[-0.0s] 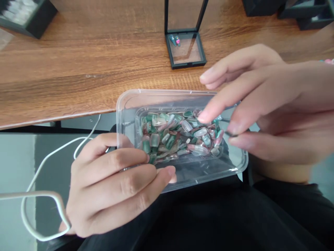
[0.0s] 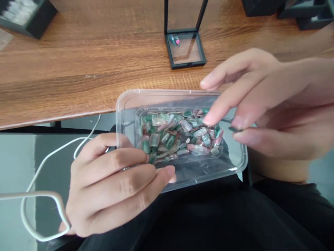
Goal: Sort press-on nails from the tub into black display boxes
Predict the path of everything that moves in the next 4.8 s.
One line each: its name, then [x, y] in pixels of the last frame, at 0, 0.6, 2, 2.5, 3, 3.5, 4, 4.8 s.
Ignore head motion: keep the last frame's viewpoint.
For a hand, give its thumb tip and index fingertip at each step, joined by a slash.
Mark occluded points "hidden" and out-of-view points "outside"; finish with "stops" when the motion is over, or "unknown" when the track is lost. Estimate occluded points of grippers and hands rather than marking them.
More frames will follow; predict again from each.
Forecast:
clear plastic tub of press-on nails: [181, 138] [181, 137] [163, 110] [93, 52] [83, 28] hidden hidden hidden
small teal press-on nail: [234, 129] hidden [261, 136] [316, 87] hidden [277, 116] [238, 137] [222, 138]
left hand: [160, 176]/[167, 176] [151, 174]/[161, 178] [141, 139]/[146, 142] [96, 88]/[93, 77] [89, 68]/[73, 40] [207, 142]/[214, 120] [212, 144]/[231, 135] [178, 129]/[199, 122]

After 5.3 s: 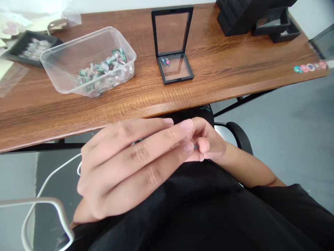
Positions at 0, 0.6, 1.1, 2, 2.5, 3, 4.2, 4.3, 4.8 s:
small teal press-on nail: [196, 147] [203, 142] [196, 131] [198, 119] hidden hidden [191, 134] [194, 139] [200, 145]
left hand: [179, 156]/[195, 154] [180, 151]/[197, 138] [178, 131]/[189, 132] [194, 126]/[196, 118] [201, 138]/[203, 131] [202, 136]/[202, 131] [201, 143]/[192, 136] [200, 146]/[190, 138] [192, 148]/[188, 147]
right hand: [209, 148]/[183, 156] [206, 142]/[197, 154] [205, 132]/[185, 132] [203, 118]/[191, 128] [193, 138]/[192, 139] [204, 135]/[187, 133] [197, 142]/[189, 143] [200, 144]/[187, 143] [203, 154]/[194, 144]

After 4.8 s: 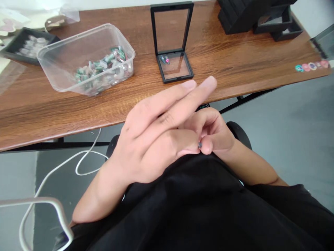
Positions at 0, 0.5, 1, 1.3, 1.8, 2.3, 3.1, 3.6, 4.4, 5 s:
small teal press-on nail: [200, 145] [198, 157] [193, 141] [190, 131] [185, 116] hidden hidden hidden [202, 82] [175, 54]
left hand: [192, 148]/[187, 147] [167, 160]/[149, 150] [180, 155]/[192, 151] [189, 148]/[196, 141] [168, 119]/[177, 121] [166, 118]/[178, 113] [171, 113]/[177, 111] [173, 113]/[178, 110] [178, 103]/[175, 94] [180, 97]/[174, 74]
right hand: [203, 154]/[193, 144] [198, 173]/[201, 152] [195, 164]/[191, 162] [190, 148]/[190, 151] [175, 126]/[171, 119] [197, 118]/[176, 117] [188, 114]/[182, 105] [187, 110]/[180, 105] [207, 81]/[192, 90] [172, 59]/[176, 60]

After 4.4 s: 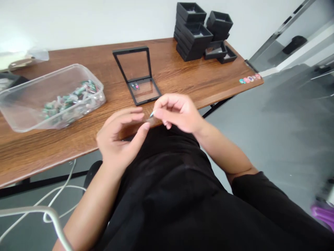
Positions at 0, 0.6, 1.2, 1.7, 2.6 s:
small teal press-on nail: [152, 114] [144, 83] [141, 83] [143, 87] [143, 89]
left hand: [147, 126]/[143, 119] [154, 117]/[146, 98] [151, 116]/[147, 101] [151, 117]/[148, 102] [75, 105]/[74, 98]
right hand: [154, 115]/[155, 115] [144, 86]/[147, 87] [141, 83]/[144, 85] [145, 88]/[144, 87] [155, 76]/[159, 79]

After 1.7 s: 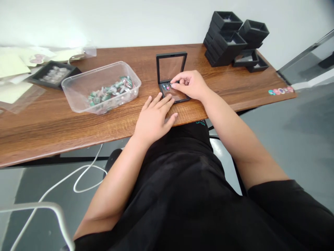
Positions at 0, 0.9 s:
left hand: [175, 114]/[174, 100] [116, 94]/[112, 88]
right hand: [172, 87]/[171, 85] [186, 76]/[187, 79]

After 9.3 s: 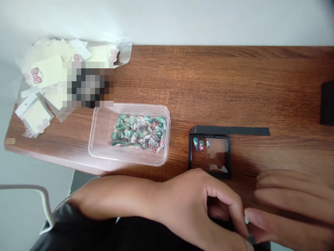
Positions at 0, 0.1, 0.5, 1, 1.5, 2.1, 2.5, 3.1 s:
small teal press-on nail: [250, 237] [246, 230] [244, 226] [243, 216] [233, 155] [218, 140] [219, 144] [217, 140]
left hand: outside/[240, 250] outside/[238, 241] outside/[226, 229] [245, 243]/[225, 218] [227, 200]/[224, 199] [223, 200]/[219, 197] [224, 204]/[219, 202] [224, 206]/[219, 204]

